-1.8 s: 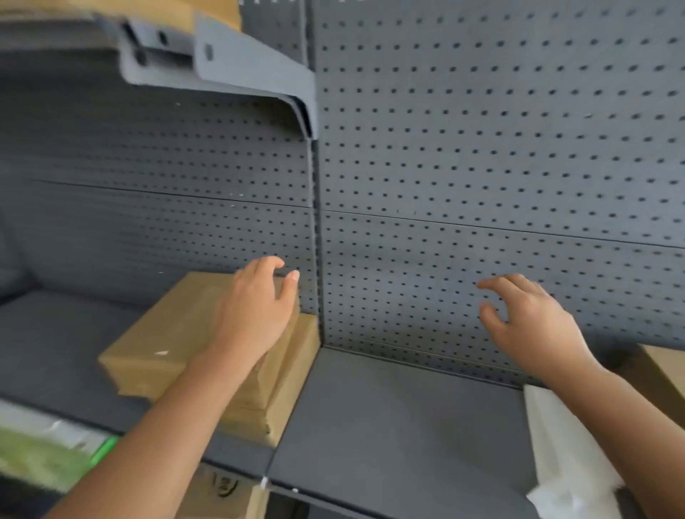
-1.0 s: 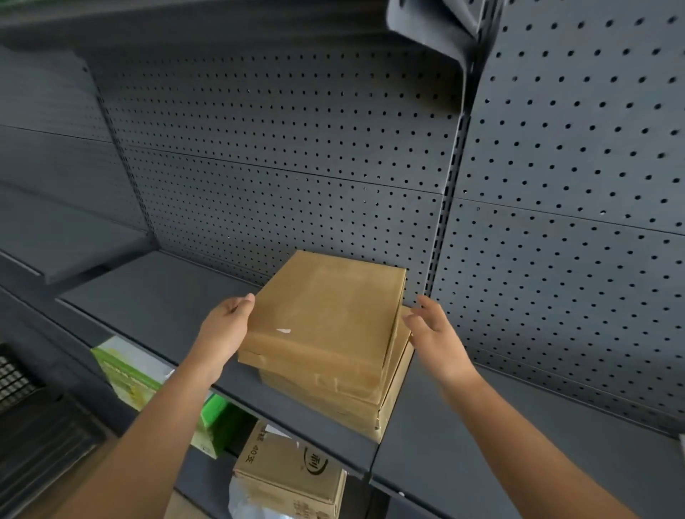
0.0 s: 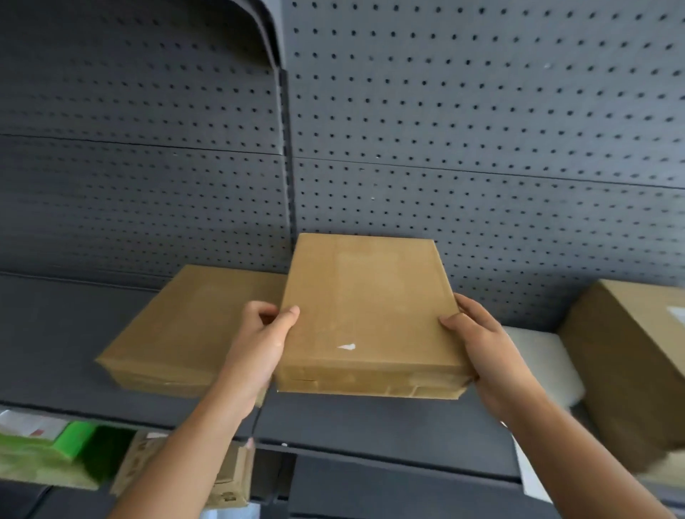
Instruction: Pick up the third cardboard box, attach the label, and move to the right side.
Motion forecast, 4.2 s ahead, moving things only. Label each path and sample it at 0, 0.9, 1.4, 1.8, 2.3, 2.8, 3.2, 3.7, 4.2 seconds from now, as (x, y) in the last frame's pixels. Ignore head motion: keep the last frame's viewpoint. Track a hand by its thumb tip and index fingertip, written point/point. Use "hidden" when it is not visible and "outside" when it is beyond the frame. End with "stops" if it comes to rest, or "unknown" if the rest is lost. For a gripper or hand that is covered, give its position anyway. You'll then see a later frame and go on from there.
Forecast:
cardboard box with small white mark: (371, 314) (402, 357) (411, 355) stops
long white label strip: (544, 385) (544, 385) (544, 385) (544, 385) (589, 411) (591, 445) (582, 443) (577, 433) (579, 433)
left hand: (292, 303)/(283, 311) (338, 348)/(325, 344) (363, 329)/(348, 310) (469, 338)/(468, 326) (539, 328)/(536, 352) (555, 346)/(561, 353) (554, 360)/(569, 359) (551, 365)/(570, 357) (560, 343)/(568, 351)
right hand: (443, 317)/(437, 296) (461, 371)/(457, 346) (532, 371)/(539, 346) (524, 388)/(533, 359) (591, 383)/(592, 354) (596, 441)/(598, 402) (577, 364)/(568, 348) (582, 346)/(574, 349) (579, 352)/(573, 347)

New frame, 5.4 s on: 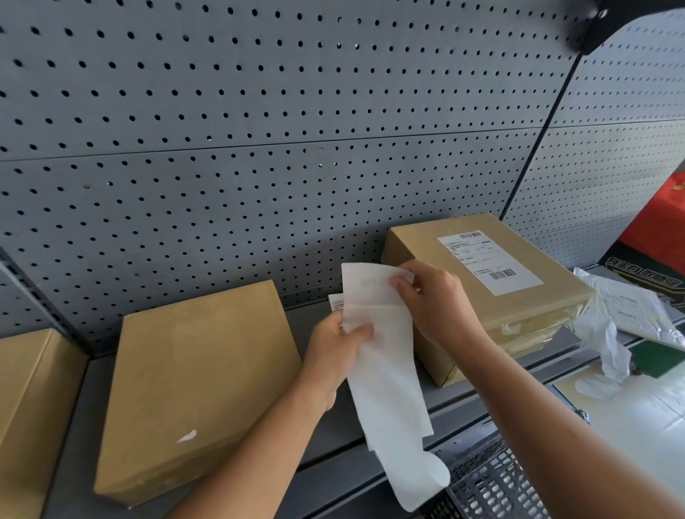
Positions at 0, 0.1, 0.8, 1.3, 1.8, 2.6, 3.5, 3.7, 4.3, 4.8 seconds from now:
long white label strip: (391, 391) (390, 396) (387, 393) (382, 397) (371, 374) stops
white barcode shipping label: (377, 285) (377, 281) (375, 278) (375, 255) (343, 289) (200, 347) (195, 356) (198, 360) (202, 364) (199, 366)
left hand: (371, 325)/(373, 314) (376, 334)/(377, 322) (371, 319)/(375, 322) (369, 355)/(375, 343) (294, 279)/(334, 298) (174, 336)/(188, 341) (164, 353)/(176, 353) (169, 354)/(166, 343) (173, 360)/(159, 351) (177, 341)/(171, 309)
right hand: (399, 276)/(395, 280) (398, 265)/(394, 270) (394, 257)/(396, 265) (395, 238)/(392, 245) (378, 286)/(364, 273) (242, 319)/(238, 328) (236, 324)/(231, 321) (238, 326)/(233, 316) (243, 331)/(236, 321) (224, 334)/(222, 322)

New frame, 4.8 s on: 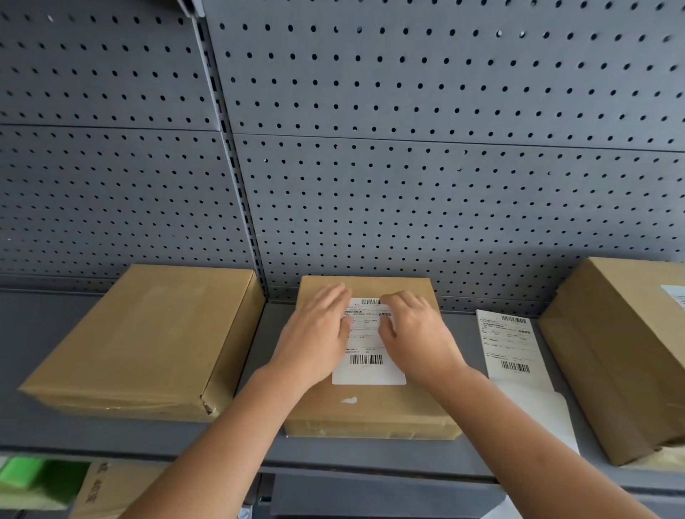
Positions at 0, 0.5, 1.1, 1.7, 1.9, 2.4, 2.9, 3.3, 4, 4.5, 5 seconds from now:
cardboard box with small white mark: (370, 358) (370, 358) (370, 358) (370, 358) (370, 358) (370, 359) (377, 359) (450, 314) outside outside outside
white barcode shipping label: (367, 341) (364, 339) (364, 339) (364, 339) (364, 339) (367, 341) (375, 339) (449, 291) outside outside outside
left hand: (351, 312)/(347, 282) (342, 319)/(337, 288) (355, 350)/(356, 307) (361, 383)/(362, 335) (356, 396)/(355, 345) (308, 368)/(293, 344) (313, 369)/(317, 364) (377, 328)/(387, 327) outside outside outside/(645, 237)
right hand: (388, 319)/(385, 307) (379, 323)/(379, 297) (360, 349)/(360, 313) (363, 383)/(366, 339) (361, 403)/(373, 361) (428, 381)/(446, 343) (453, 385)/(446, 365) (559, 349)/(541, 328) outside outside outside

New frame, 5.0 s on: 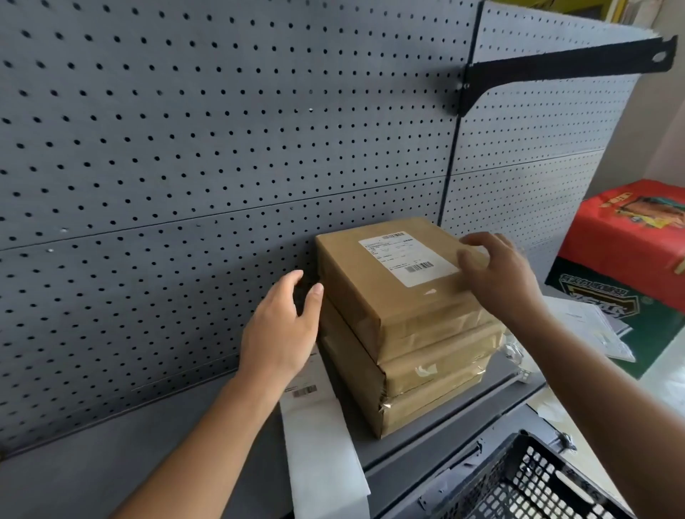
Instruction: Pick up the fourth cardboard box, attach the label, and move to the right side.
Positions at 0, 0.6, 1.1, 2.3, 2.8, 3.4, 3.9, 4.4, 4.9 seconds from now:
plain taped cardboard box: outside outside outside outside (77, 489) (86, 492) stops
long white label strip: (321, 444) (321, 444) (321, 444) (321, 444) (321, 444) (321, 444) (321, 444) (318, 477) (293, 498)
left hand: (316, 283)/(301, 266) (1, 357)/outside outside outside outside outside (188, 442)/(191, 412) (254, 415)/(261, 417) (270, 383)/(282, 411)
right hand: (464, 250)/(462, 238) (237, 278)/(239, 259) (21, 393)/(26, 365) (24, 496)/(21, 486) (213, 433)/(207, 421) (244, 419)/(244, 401) (317, 420)/(304, 389) (313, 400)/(308, 391) (322, 405)/(316, 393)

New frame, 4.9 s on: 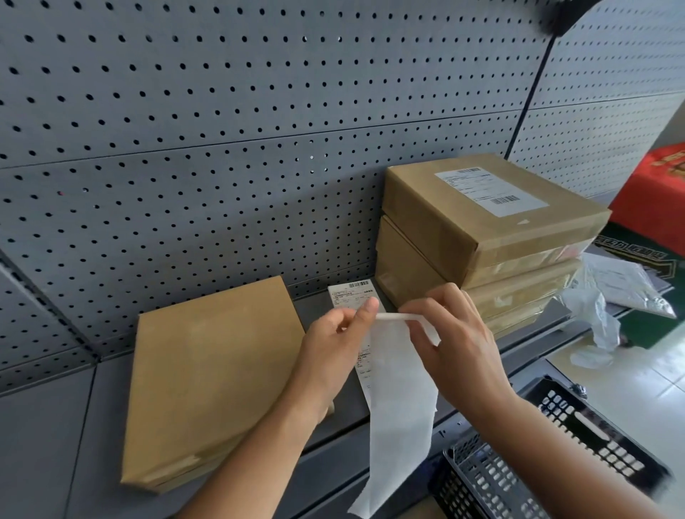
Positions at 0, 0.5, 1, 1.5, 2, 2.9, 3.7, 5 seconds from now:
long white label strip: (398, 396) (397, 394) (384, 393) (380, 397) (382, 397) (393, 386) (395, 382) (396, 393)
white barcode shipping label: hidden hidden (399, 329) (394, 329) (394, 334) (396, 311) (389, 319) (394, 247)
left hand: (372, 298)/(375, 327) (375, 308)/(387, 320) (374, 321)/(376, 319) (378, 331)/(380, 330) (373, 337)/(370, 319) (373, 309)/(380, 326) (365, 320)/(375, 328) (387, 344)/(396, 362)
right hand: (413, 323)/(408, 312) (405, 329)/(400, 317) (398, 328)/(393, 319) (406, 308)/(405, 313) (410, 319)/(407, 321) (410, 294)/(415, 266) (413, 298)/(405, 307) (426, 225)/(415, 231)

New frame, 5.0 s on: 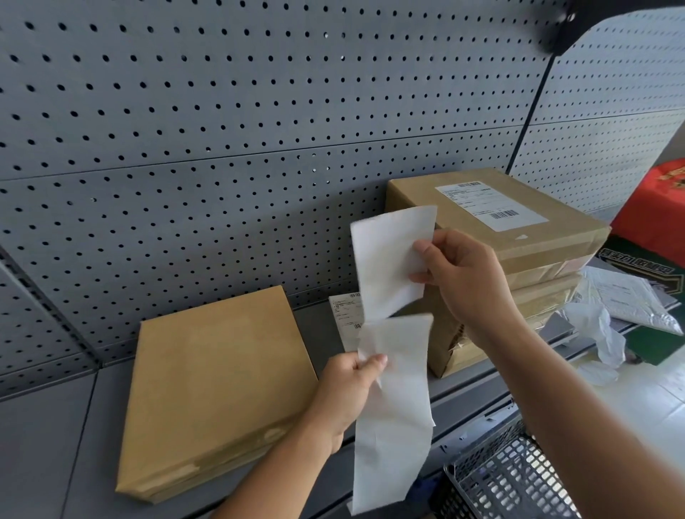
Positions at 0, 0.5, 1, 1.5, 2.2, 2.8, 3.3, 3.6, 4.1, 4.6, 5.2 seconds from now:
long white label strip: (393, 407) (378, 354) stops
white barcode shipping label: (392, 260) (365, 268) (304, 335) (224, 350) (216, 360) (219, 364) stops
left hand: (385, 357)/(393, 375) (356, 347)/(356, 351) (274, 311)/(286, 315) (193, 340)/(209, 339) (188, 351)/(188, 344) (191, 355)/(177, 347) (194, 343)/(191, 312) (201, 348)/(197, 318) (196, 359)/(192, 324) (185, 380)/(176, 344) (186, 421)/(180, 373)
right hand: (423, 239)/(413, 245) (398, 265)/(389, 267) (334, 339)/(316, 325) (265, 326)/(256, 336) (245, 336)/(244, 344) (247, 339)/(247, 336) (235, 335)/(233, 322) (210, 350)/(214, 325) (213, 355)/(219, 324) (234, 368)/(248, 330) (210, 426)/(237, 370)

